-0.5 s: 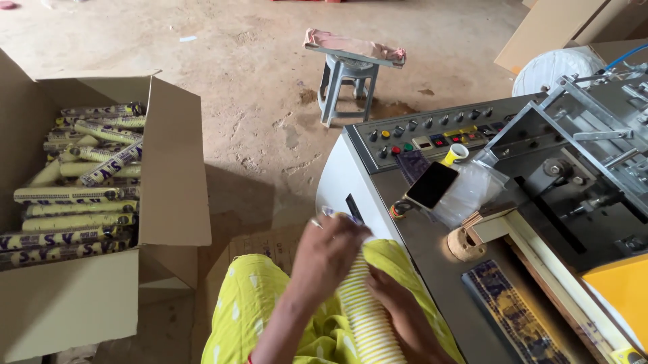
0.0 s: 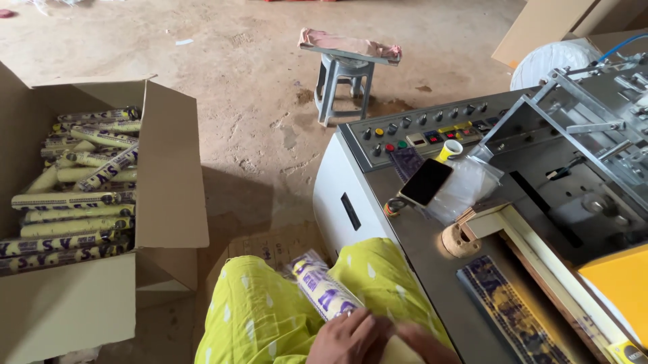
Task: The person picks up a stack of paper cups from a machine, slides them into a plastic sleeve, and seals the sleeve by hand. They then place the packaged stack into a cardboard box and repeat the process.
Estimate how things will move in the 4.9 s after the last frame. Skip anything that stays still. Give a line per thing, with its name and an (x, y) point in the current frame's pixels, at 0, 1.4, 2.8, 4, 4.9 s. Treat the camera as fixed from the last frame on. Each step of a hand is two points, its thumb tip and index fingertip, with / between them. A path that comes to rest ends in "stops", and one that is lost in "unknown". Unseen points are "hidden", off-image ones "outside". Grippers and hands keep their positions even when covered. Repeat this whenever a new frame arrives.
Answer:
stack of yellow paper cups: (349, 315) (308, 258) (313, 284) (322, 265) (72, 208)
clear plastic sleeve with purple print: (326, 290) (308, 258) (313, 282) (322, 265) (72, 208)
left hand: (385, 346)/(375, 329) (312, 279)/(319, 270) (305, 268)/(315, 274) (318, 270)/(309, 244) (64, 221)/(68, 228)

